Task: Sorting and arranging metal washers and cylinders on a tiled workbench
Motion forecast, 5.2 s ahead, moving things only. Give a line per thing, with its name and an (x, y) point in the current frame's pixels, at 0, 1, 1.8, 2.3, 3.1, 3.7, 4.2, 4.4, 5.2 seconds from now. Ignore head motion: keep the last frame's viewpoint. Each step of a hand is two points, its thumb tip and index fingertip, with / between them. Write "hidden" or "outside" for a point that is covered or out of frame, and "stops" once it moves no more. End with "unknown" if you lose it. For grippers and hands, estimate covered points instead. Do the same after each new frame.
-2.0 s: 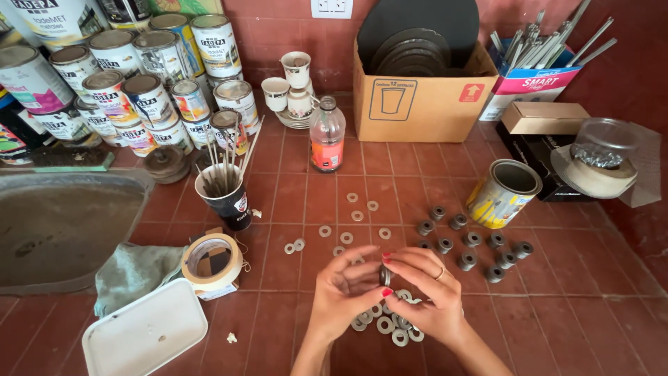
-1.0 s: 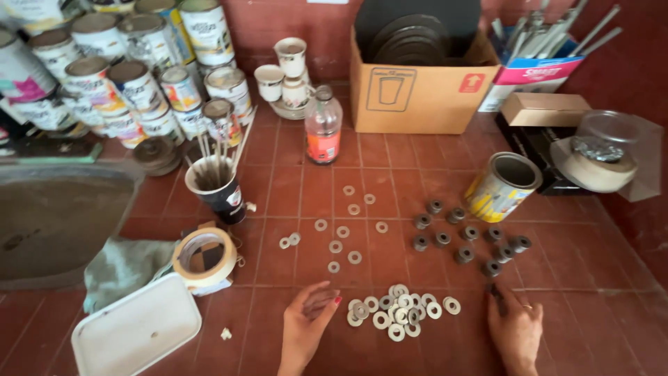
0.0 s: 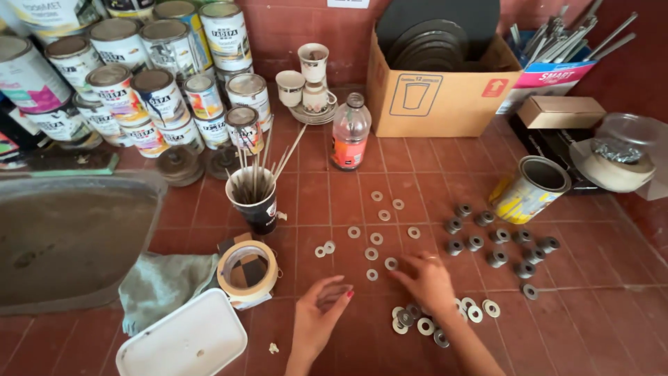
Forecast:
silver washer stack: (391, 263) (381, 268) (364, 263) (373, 262) (381, 272) (371, 262) (360, 260) (339, 259) (336, 266)
flat silver washer: (372, 254) (372, 254) (373, 254) (401, 255) hidden hidden hidden hidden hidden
left hand: (350, 296)/(344, 279) (386, 278)/(384, 259) (373, 276)/(364, 254) (381, 275)/(375, 256) (390, 289)/(383, 265) (382, 277)/(375, 250) (373, 275)/(364, 249) (351, 273)/(342, 247) (347, 280)/(339, 258)
right hand: (396, 271)/(402, 256) (383, 287)/(392, 250) (369, 257)/(378, 249) (402, 269)/(405, 246) (382, 289)/(380, 261) (375, 279)/(374, 257) (379, 250)/(382, 238) (370, 275)/(372, 257) (367, 246)/(376, 231)

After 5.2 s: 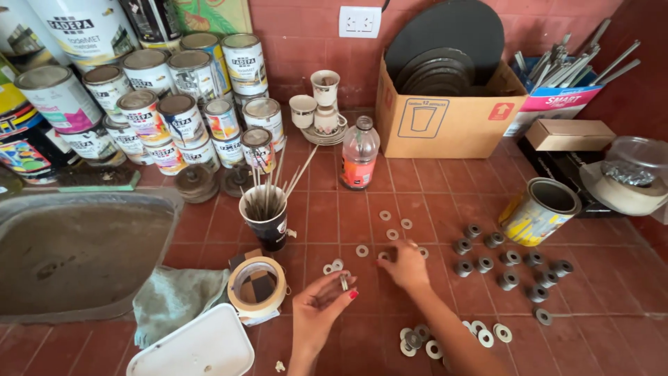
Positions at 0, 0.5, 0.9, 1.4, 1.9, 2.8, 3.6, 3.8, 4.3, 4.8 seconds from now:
silver washer stack: (343, 282) (363, 279) (370, 276) (394, 286) (363, 277) (358, 277) (390, 289) (384, 284) (382, 285) (379, 280)
flat silver washer: (383, 257) (393, 248) (388, 276) hidden hidden hidden hidden hidden hidden hidden
flat silver washer: (361, 251) (361, 251) (361, 251) (361, 251) (361, 251) (372, 270) hidden hidden hidden hidden
left hand: (355, 295)/(346, 273) (373, 291)/(366, 268) (379, 288)/(373, 267) (401, 303)/(396, 277) (375, 292)/(369, 267) (368, 292)/(364, 270) (397, 305)/(395, 283) (393, 301)/(389, 276) (392, 299)/(388, 276) (389, 293)/(385, 272)
right hand: (376, 264)/(384, 249) (393, 253)/(400, 232) (386, 288)/(383, 263) (394, 301)/(391, 277) (397, 248)/(393, 240) (375, 279)/(375, 247) (384, 302)/(382, 279) (420, 273)/(414, 253) (416, 256)/(418, 250) (415, 254)/(421, 248)

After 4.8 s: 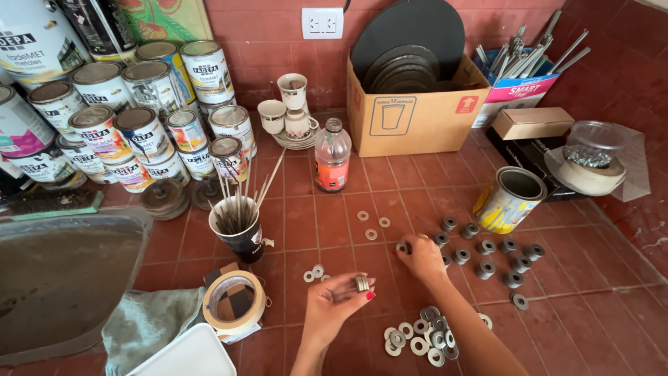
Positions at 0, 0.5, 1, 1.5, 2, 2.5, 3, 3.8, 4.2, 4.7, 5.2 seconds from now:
silver washer stack: (362, 283) (361, 277) (370, 286) (365, 291) (353, 285) (352, 282) (361, 281) (368, 296) (375, 307) (357, 296) (348, 294)
flat silver washer: (402, 248) (380, 270) hidden hidden hidden hidden hidden hidden hidden hidden hidden
flat silver washer: (371, 234) (371, 234) (371, 234) (371, 234) (371, 234) (368, 233) (402, 258) hidden hidden hidden hidden
left hand: (373, 296)/(367, 275) (371, 290)/(365, 268) (379, 301)/(376, 278) (374, 305)/(370, 281) (366, 297)/(358, 274) (365, 292)/(356, 271) (372, 295)/(367, 273) (376, 313)/(373, 286) (381, 323)/(384, 302) (368, 311)/(365, 287) (360, 305)/(355, 286)
right hand: (398, 251)/(403, 245) (385, 287)/(394, 249) (374, 306)/(370, 265) (366, 309)/(354, 277) (367, 242)/(375, 227) (367, 236)/(371, 232) (410, 267)/(389, 241) (375, 323)/(376, 287) (372, 323)/(367, 297) (395, 231)/(393, 222) (377, 221)/(386, 217)

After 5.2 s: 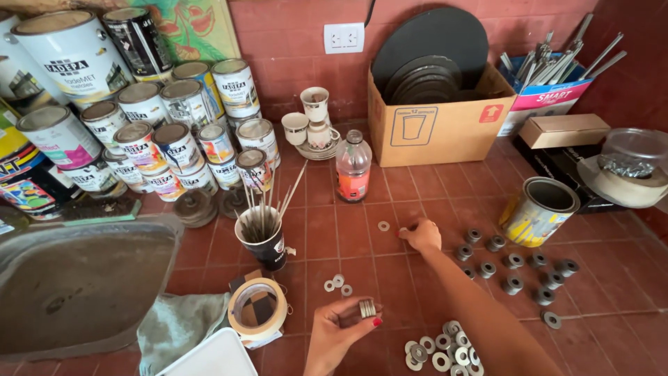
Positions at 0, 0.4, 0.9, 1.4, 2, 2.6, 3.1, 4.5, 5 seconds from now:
silver washer stack: (367, 308) (362, 303) (380, 302) (384, 313) (372, 310) (360, 310) (359, 294) (400, 311) (406, 299)
flat silver washer: (403, 231) (402, 228) (406, 296) hidden hidden hidden hidden hidden hidden
left hand: (379, 321)/(375, 300) (374, 316)/(369, 294) (393, 318)/(389, 291) (393, 329)/(392, 301) (384, 324)/(383, 305) (371, 322)/(370, 307) (371, 303)/(370, 289) (407, 320)/(411, 308) (414, 312)/(417, 296)
right hand: (398, 233)/(408, 228) (403, 239)/(412, 216) (410, 313)/(417, 268) (385, 335)/(381, 290) (402, 302)/(385, 274) (380, 226)/(385, 219) (390, 247)/(396, 223) (398, 330)/(391, 295) (429, 324)/(422, 277)

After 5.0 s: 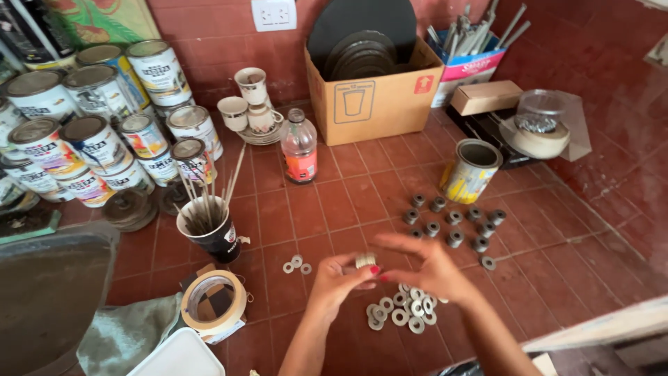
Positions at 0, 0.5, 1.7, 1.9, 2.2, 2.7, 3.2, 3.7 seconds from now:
silver washer stack: (365, 261) (364, 268) (395, 261) (399, 269) (396, 271) (385, 272) (384, 278) (397, 292)
flat silver washer: hidden (415, 298) (417, 259) (413, 264) hidden hidden hidden hidden
flat silver washer: hidden hidden hidden hidden hidden (410, 297) (423, 277) hidden
left hand: (374, 271)/(375, 257) (374, 281)/(373, 265) (415, 276)/(403, 255) (417, 279)/(409, 262) (411, 278)/(405, 261) (398, 280)/(392, 264) (399, 288)/(393, 271) (391, 290)/(397, 284)
right hand: (387, 278)/(377, 237) (415, 307)/(412, 285) (425, 261)/(422, 250) (417, 264)/(412, 254) (416, 269)/(408, 257) (406, 309)/(400, 286) (425, 293)/(419, 265) (420, 311)/(404, 286)

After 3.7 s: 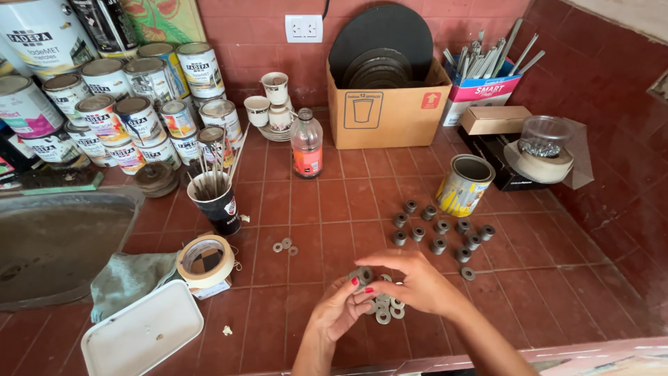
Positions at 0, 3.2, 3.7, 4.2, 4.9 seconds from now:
silver washer stack: (361, 278) (365, 215) stops
large silver washer: hidden hidden (430, 291) (415, 279) (383, 290)
right hand: (368, 289)/(357, 265) (427, 289)/(424, 272) (431, 298)/(428, 282) (416, 296)/(428, 264) (421, 297)/(421, 271)

